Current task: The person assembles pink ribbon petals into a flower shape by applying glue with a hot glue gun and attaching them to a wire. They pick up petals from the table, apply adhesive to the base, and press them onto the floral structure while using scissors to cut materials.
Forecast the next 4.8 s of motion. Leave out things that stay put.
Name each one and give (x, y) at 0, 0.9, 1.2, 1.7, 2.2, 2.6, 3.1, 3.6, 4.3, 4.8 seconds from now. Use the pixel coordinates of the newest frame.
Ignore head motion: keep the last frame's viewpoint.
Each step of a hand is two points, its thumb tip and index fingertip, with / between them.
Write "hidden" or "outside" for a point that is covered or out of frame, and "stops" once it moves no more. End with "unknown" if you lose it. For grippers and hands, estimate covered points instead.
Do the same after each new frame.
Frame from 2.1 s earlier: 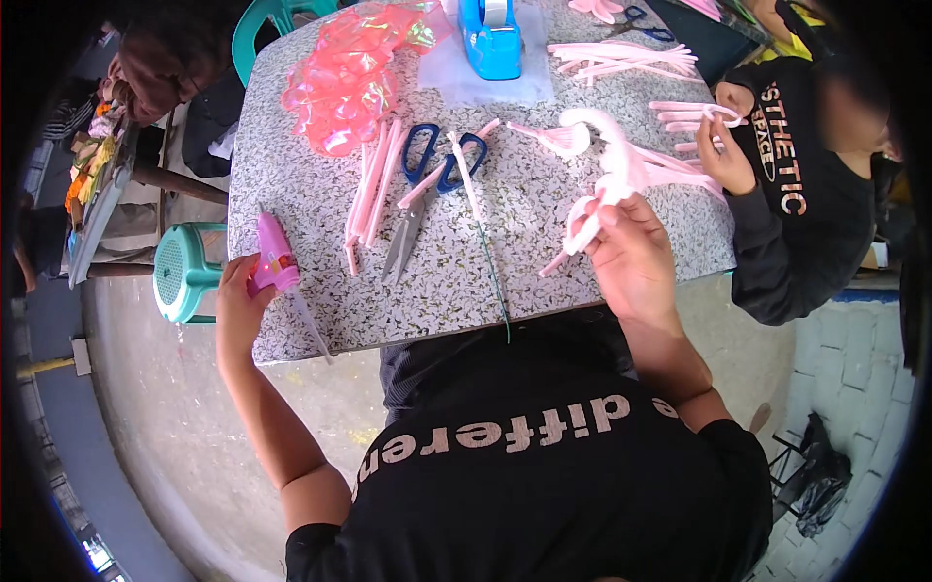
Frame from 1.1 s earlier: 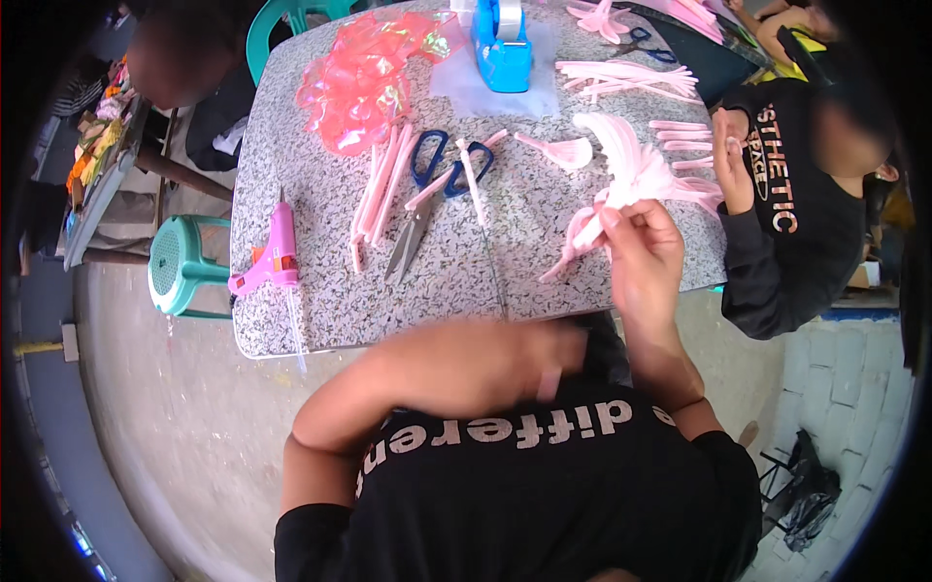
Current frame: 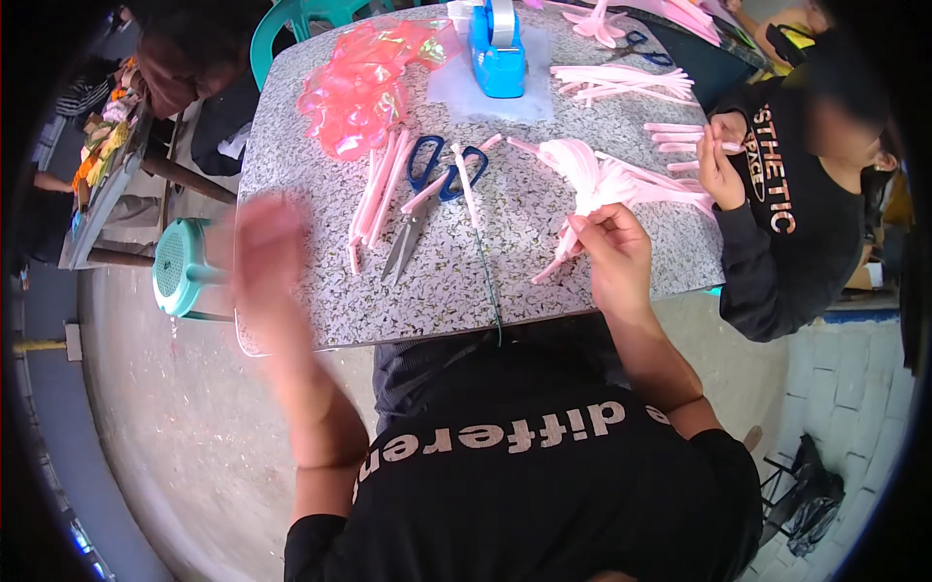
green wire stem with pink wrapped tip: (476, 226) (467, 233) (509, 244) (528, 248) (530, 244) (538, 251) (546, 254) (556, 259) hidden hidden
pink two-petal flower piece: (594, 178) (581, 164) (581, 164) (581, 160) (575, 166) (581, 174) (584, 183) (586, 191) (607, 190) (554, 226)
left hand: (266, 263)/(262, 252) (454, 203)/(467, 188) (505, 236)/(517, 219) (526, 239)/(519, 225) (525, 245)/(523, 229) (529, 254)/(529, 239) (534, 262)/(530, 248) (537, 266)/(531, 250) (559, 277)/(550, 251) (550, 305)/(531, 273)
right hand: (574, 224)/(586, 221) (569, 212)/(567, 207) (568, 215)/(564, 213) (563, 215)/(565, 210) (563, 224)/(560, 214) (573, 238)/(568, 224) (570, 248)/(573, 233) (575, 260)/(576, 246) (604, 261)/(610, 235) (565, 289)/(564, 269)

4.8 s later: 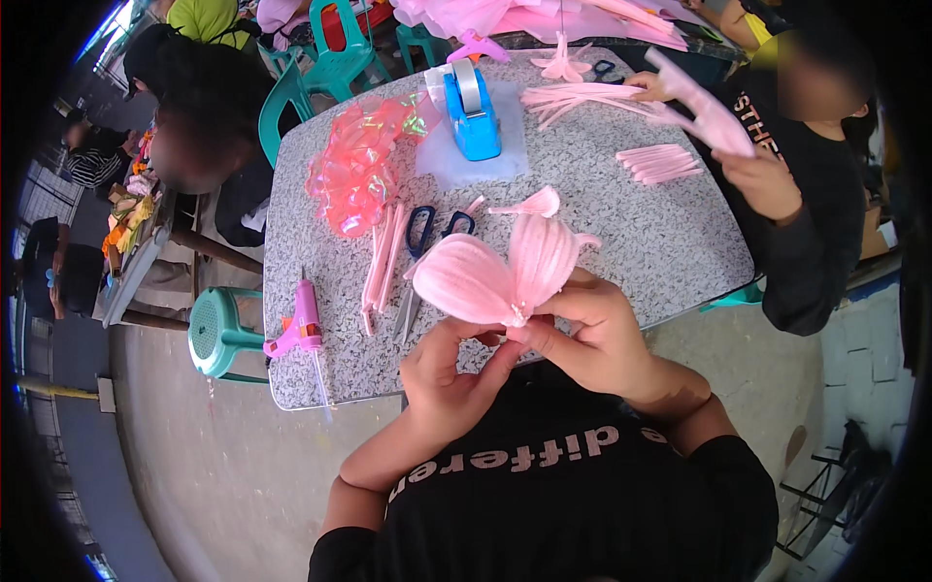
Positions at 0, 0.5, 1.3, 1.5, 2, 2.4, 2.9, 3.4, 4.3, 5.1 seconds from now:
green wire stem with pink wrapped tip: hidden hidden hidden hidden (527, 341) (513, 349) (512, 358) (514, 346) (514, 333) (525, 304)
pink two-petal flower piece: (508, 276) (505, 281) (521, 294) (521, 289) (523, 270) (486, 277) (490, 285) (501, 261) (504, 250) (524, 199)
left hand: (518, 344)/(495, 319) (514, 343)/(499, 314) (529, 345)/(520, 325) (525, 343)/(516, 322) (519, 342)/(504, 306) (507, 320)/(502, 293) (511, 346)/(500, 319) (408, 352)/(396, 347) (479, 298)/(480, 294) (399, 530)/(393, 532)
right hand: (520, 330)/(516, 313) (518, 335)/(514, 318) (533, 340)/(525, 317) (530, 335)/(524, 313) (532, 325)/(531, 309) (524, 338)/(517, 316) (519, 350)/(516, 333) (518, 334)/(520, 321) (518, 326)/(520, 313) (524, 280)/(526, 274)

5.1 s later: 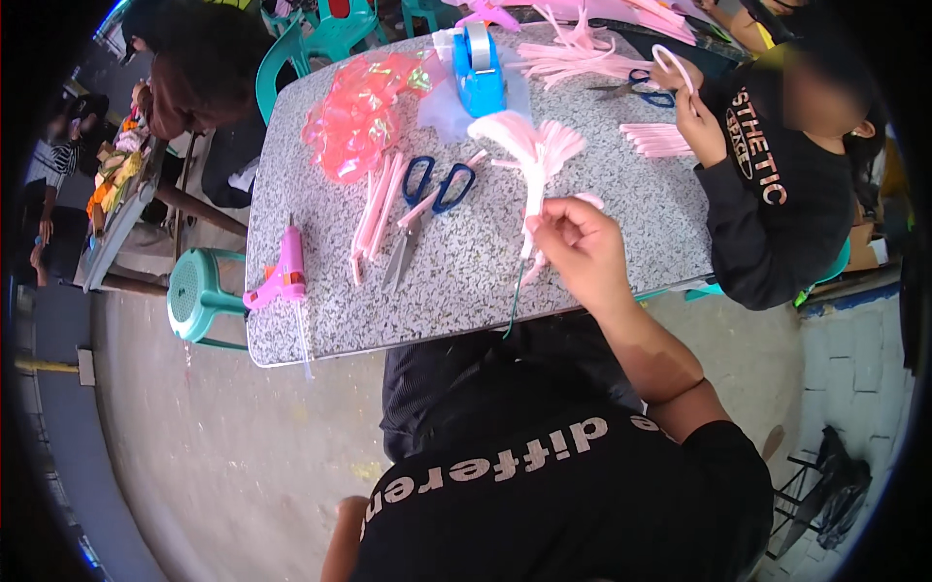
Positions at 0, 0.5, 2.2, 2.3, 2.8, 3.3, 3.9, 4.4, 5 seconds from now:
green wire stem with pink wrapped tip: (526, 253) (486, 266) (509, 287) (507, 287) (509, 292) (511, 293) (499, 308) (488, 332) (499, 329)
pink two-petal flower piece: (532, 147) (493, 121) (509, 184) (507, 183) (509, 192) (510, 194) (491, 210) (478, 258) (490, 265)
left hand: (375, 507)/(369, 509) (561, 370)/(556, 368) (167, 507)/(180, 519) (216, 520)/(223, 523) (292, 472)/(278, 449) (313, 456)/(305, 435) (290, 458)/(288, 443) (489, 315)/(477, 294) (343, 360)/(340, 355)
right hand: (525, 228)/(528, 222) (494, 220)/(493, 208) (503, 269)/(509, 262) (509, 262)/(515, 255) (515, 265)/(518, 260) (510, 278)/(516, 271) (503, 289)/(510, 282) (497, 320)/(496, 308) (501, 325)/(491, 325)

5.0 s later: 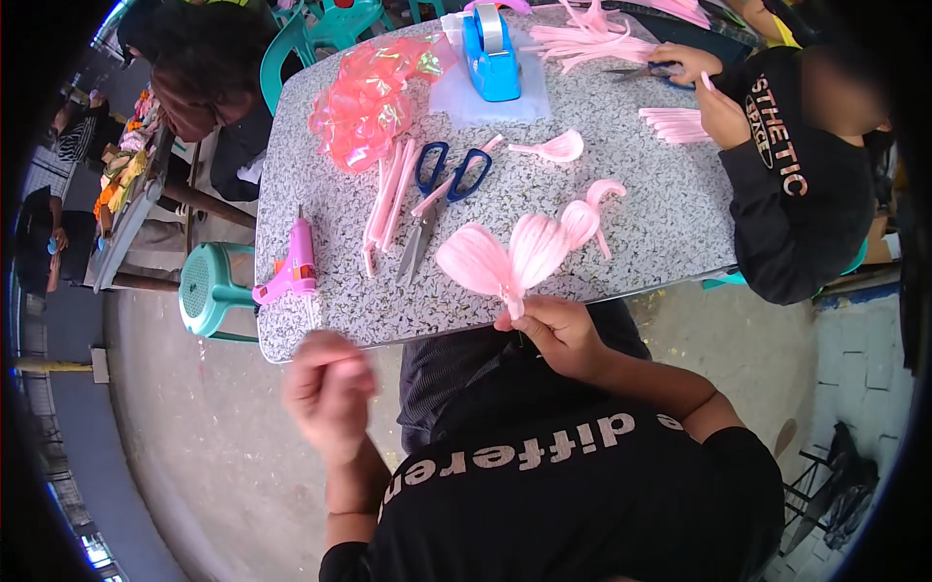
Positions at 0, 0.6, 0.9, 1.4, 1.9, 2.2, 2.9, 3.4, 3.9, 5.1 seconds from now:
green wire stem with pink wrapped tip: (517, 326) (518, 319) (517, 323) (516, 329) (514, 334) (511, 337) (516, 334) (522, 266) (513, 263) (513, 263)
pink two-petal flower piece: (507, 258) (507, 251) (513, 283) (508, 294) (502, 286) (500, 284) (501, 279) (500, 166) (507, 177) (507, 177)
left hand: (351, 364)/(347, 359) (222, 526)/(232, 532) (342, 506)/(346, 513) (410, 442)/(403, 408) (161, 538)/(177, 548) (261, 521)/(264, 516) (495, 358)/(480, 345) (174, 544)/(187, 554) (475, 364)/(478, 328) (231, 471)/(219, 454)
right hand: (518, 320)/(508, 321) (518, 314)/(508, 312) (519, 330)/(508, 325) (514, 345)/(502, 338) (513, 338)/(502, 330) (511, 340)/(502, 331) (516, 334)/(505, 332) (516, 246)/(508, 251) (490, 350)/(474, 316) (772, 218)/(765, 208)

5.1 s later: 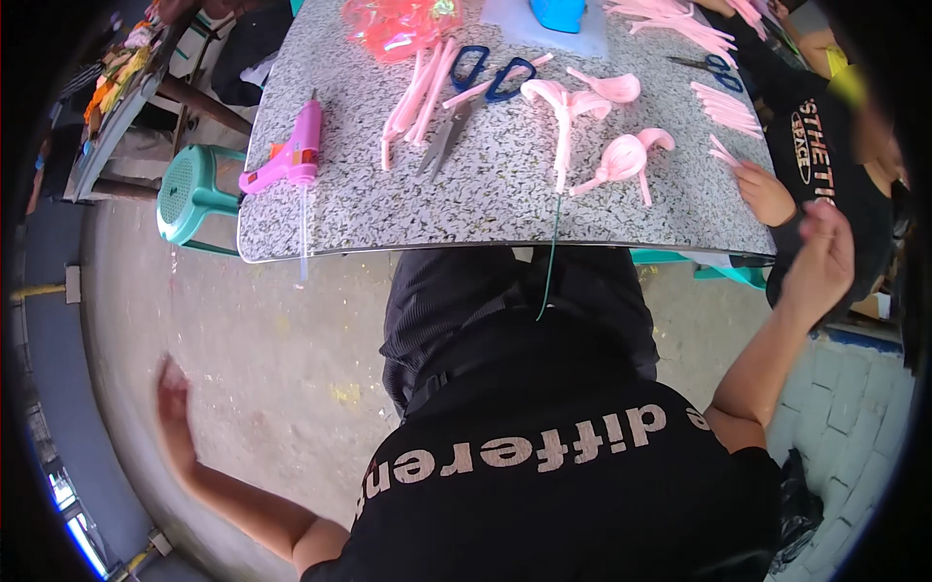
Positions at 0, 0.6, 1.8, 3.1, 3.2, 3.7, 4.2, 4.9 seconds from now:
green wire stem with pink wrapped tip: (559, 191) (559, 191) (559, 191) (559, 191) (559, 191) (560, 175) (585, 194) (605, 190)
pink two-petal flower piece: (565, 100) (565, 100) (565, 100) (565, 100) (565, 100) (568, 62) (591, 93) (583, 80)
single pink petal: (622, 157) (622, 157) (622, 157) (622, 157) (622, 157) (621, 147) (683, 112) (721, 50)
left hand: (186, 393)/(174, 371) (65, 471)/(69, 477) (549, 130)/(519, 113) (461, 147)/(463, 153) (537, 121)/(530, 129) (574, 103)/(564, 111) (608, 159)/(601, 127) (619, 132)/(591, 104)
right hand: (819, 215)/(812, 204) (338, 291)/(366, 297) (606, 187)/(597, 184) (659, 233)/(657, 221) (623, 201)/(619, 197) (606, 179)/(616, 181) (636, 165)/(646, 130) (689, 126)/(667, 95)

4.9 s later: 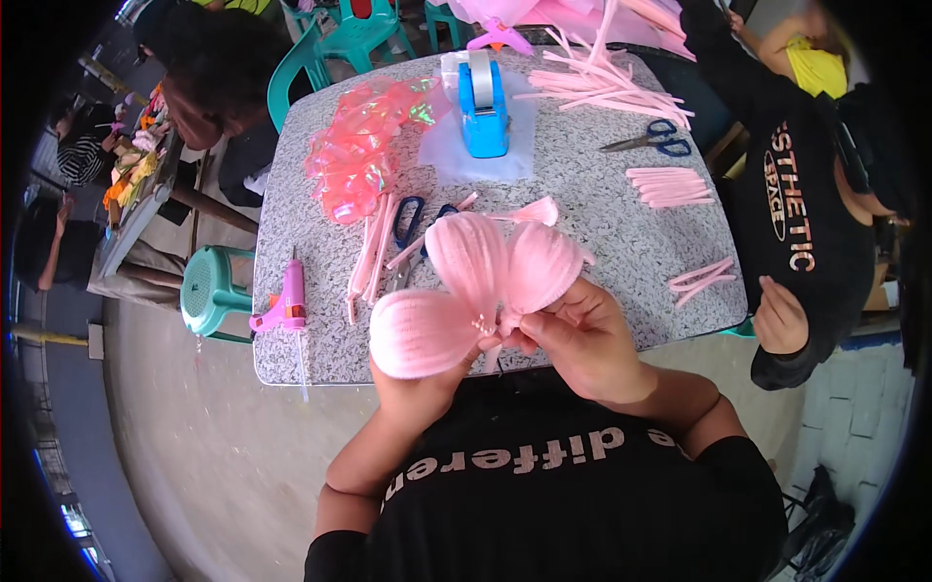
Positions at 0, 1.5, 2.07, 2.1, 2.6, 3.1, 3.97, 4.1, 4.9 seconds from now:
green wire stem with pink wrapped tip: (492, 358) hidden (454, 363) (457, 363) hidden hidden hidden hidden hidden
pink two-petal flower piece: (449, 295) (422, 330) (387, 318) (390, 319) (408, 337) (411, 340) (411, 340) (408, 340) (399, 354)
single pink petal: (540, 266) (490, 300) (519, 278) (510, 278) (464, 314) (473, 331) (475, 349) (467, 358) (470, 366)
left hand: (480, 333)/(459, 312) (463, 365)/(439, 334) (431, 357)/(416, 336) (432, 358)/(417, 337) (446, 369)/(435, 341) (440, 372)/(432, 348) (442, 384)/(431, 357) (438, 385)/(426, 362) (430, 388)/(428, 374)
right hand: (531, 324)/(513, 299) (486, 339)/(474, 327) (507, 330)/(502, 319) (500, 335)/(495, 324) (467, 361)/(458, 347) (462, 371)/(462, 355) (464, 378)/(465, 345) (474, 385)/(464, 350) (456, 400)/(448, 367)

